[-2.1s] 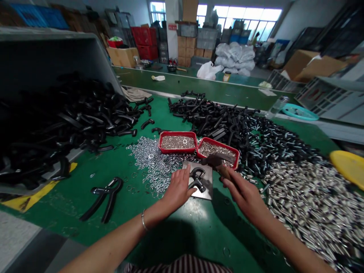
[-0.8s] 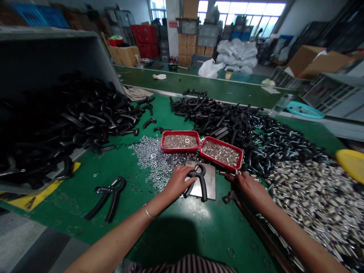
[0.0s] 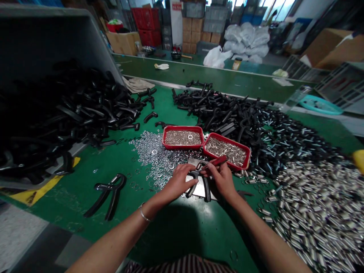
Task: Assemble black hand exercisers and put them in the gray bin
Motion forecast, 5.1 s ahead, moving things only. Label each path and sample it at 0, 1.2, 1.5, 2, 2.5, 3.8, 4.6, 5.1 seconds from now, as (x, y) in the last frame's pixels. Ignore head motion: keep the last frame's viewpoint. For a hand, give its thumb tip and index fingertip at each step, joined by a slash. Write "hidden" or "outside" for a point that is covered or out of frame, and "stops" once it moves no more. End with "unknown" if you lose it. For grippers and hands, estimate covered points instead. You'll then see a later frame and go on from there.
red-handled awl: (215, 162) (217, 163) (219, 164) (205, 166) (237, 171) hidden (243, 187) (243, 187)
left hand: (198, 180)/(198, 170) (197, 181)/(198, 169) (197, 181)/(197, 170) (197, 181)/(197, 170) (193, 164)/(196, 156) (201, 172)/(198, 173) (194, 162)/(196, 160) (176, 135)/(177, 137)
right hand: (210, 164)/(211, 164) (212, 164)/(212, 164) (213, 166)/(214, 165) (200, 170)/(201, 168) (233, 181)/(228, 176) (195, 137)/(194, 137) (205, 174)/(204, 176) (202, 175)/(200, 176)

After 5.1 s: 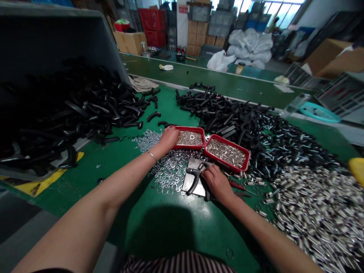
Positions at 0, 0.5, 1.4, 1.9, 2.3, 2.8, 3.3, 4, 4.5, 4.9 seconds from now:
wooden-handled hammer: hidden (246, 209) (220, 177) (235, 186) (234, 187) (231, 174) (216, 166) hidden hidden (284, 229)
black hand exerciser: (200, 177) (200, 179) (200, 179) (201, 179) (201, 179) (203, 179) (203, 180) (166, 181) (105, 177) (113, 188)
left hand: (178, 136)/(179, 137) (177, 134)/(179, 133) (186, 152)/(188, 150) (203, 160)/(204, 162) (204, 161)/(203, 163) (203, 168)/(203, 164) (199, 176)/(201, 173) (158, 185)/(156, 182) (118, 178)/(121, 174) (146, 162)/(147, 163)
right hand: (202, 175)/(200, 175) (246, 215)/(254, 220) (217, 177)/(218, 181) (233, 182)/(231, 191) (232, 182)/(228, 187) (229, 173)/(224, 171) (215, 165)/(213, 166) unknown

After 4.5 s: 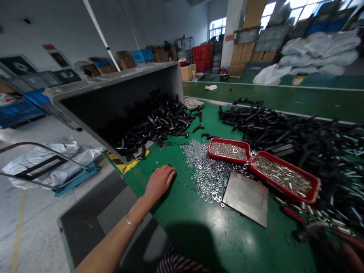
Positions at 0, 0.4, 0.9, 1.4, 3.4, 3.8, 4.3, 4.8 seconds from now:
black hand exerciser: (168, 170) (170, 180) stops
black exerciser handle with adjuster slot: hidden hidden hidden hidden (261, 223) (262, 233) (247, 199) (261, 226)
silver coil spring: hidden hidden hidden (275, 211) (287, 200) (283, 206) (269, 207) (256, 193)
left hand: (175, 173)/(176, 171) (192, 166)/(192, 167) (242, 197)/(237, 195) (271, 206)/(267, 203) (286, 235)/(273, 223) (260, 240)/(268, 229) (250, 204)/(248, 190) (266, 235)/(265, 222)

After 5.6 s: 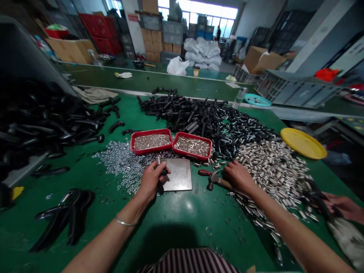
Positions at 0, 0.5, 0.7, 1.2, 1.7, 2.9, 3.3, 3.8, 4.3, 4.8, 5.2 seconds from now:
black exerciser handle with adjuster slot: (162, 178) (176, 178) (172, 180) (171, 181) (174, 181) (176, 184) (174, 183) (167, 185) (174, 186) (171, 182) (172, 185)
silver coil spring: (159, 161) (169, 165) (167, 168) (164, 168) (167, 166) (171, 167) (174, 176) (161, 175) (163, 177) (160, 172) (166, 175)
black-knobbed adjusting screw: hidden hidden hidden hidden hidden (183, 181) (181, 185) (171, 185) (176, 187) (174, 182) (177, 185)
left hand: (167, 162)/(165, 165) (175, 166)/(177, 167) (173, 168)/(174, 169) (171, 167)/(173, 169) (175, 165)/(175, 170) (176, 169)/(176, 172) (175, 179)/(173, 184) (173, 178)/(171, 181) (174, 177)/(174, 175) (170, 174)/(171, 174) (171, 173)/(172, 175)

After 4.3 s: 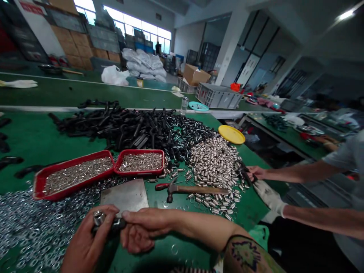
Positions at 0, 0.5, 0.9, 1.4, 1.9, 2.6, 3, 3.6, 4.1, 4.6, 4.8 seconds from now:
wooden-handled hammer: (197, 190) (197, 190) (197, 190) (194, 192) (195, 185) (178, 218) (177, 207) (170, 201) (154, 190) (167, 197) (167, 197)
black exerciser handle with adjuster slot: (114, 225) (107, 222) (109, 225) (109, 200) (109, 200) (109, 200) (108, 200) (113, 204) (111, 200) (93, 211) (101, 214)
silver coil spring: (100, 218) (93, 214) (104, 214) (130, 188) (130, 188) (130, 188) (130, 188) (130, 188) (128, 189) (125, 190) (128, 192)
black-knobbed adjusting screw: (122, 223) (118, 218) (123, 220) (122, 204) (122, 204) (122, 204) (122, 204) (122, 204) (120, 204) (119, 204) hidden
left hand: (112, 213)/(115, 209) (105, 211)/(110, 210) (105, 211)/(111, 211) (128, 168)/(129, 169) (139, 160)/(136, 158) (111, 174)/(113, 172) (114, 186)/(111, 193) (123, 186)/(121, 189) (124, 206)/(110, 179) (109, 210)/(92, 197) (116, 217)/(105, 199)
right hand: (120, 218)/(122, 243) (113, 229)/(122, 216) (114, 226)/(120, 227) (175, 193)/(172, 193) (184, 184)/(186, 183) (165, 203)/(169, 205) (164, 200)/(163, 197) (159, 199)/(159, 194) (146, 194)/(133, 184) (124, 196)/(119, 199) (118, 196)/(115, 196)

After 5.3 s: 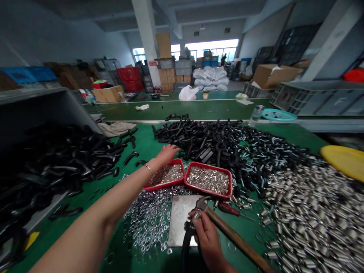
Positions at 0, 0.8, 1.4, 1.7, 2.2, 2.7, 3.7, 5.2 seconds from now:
black exerciser handle with adjuster slot: (188, 240) (185, 243) (190, 268) (197, 266) (194, 266) (195, 269) (185, 229) (185, 229)
black hooked exerciser handle: hidden (156, 171) (173, 246) (177, 246) (180, 243) (183, 264) (181, 214) (181, 214)
silver coil spring: (196, 215) (192, 212) (190, 226) (196, 224) (198, 232) (198, 225) (197, 213) (197, 213)
left hand: (174, 156)/(179, 151) (162, 168)/(160, 167) (184, 230)/(184, 237) (181, 229)/(189, 233) (185, 236)/(189, 235) outside/(184, 260) (192, 178)/(194, 179) (168, 190)/(170, 190)
right hand: (193, 217)/(189, 216) (191, 217)/(187, 218) (188, 239)/(191, 249) (196, 237)/(198, 245) (195, 241)/(197, 249) (186, 272)/(188, 271) (234, 202)/(229, 195) (205, 204)/(204, 207)

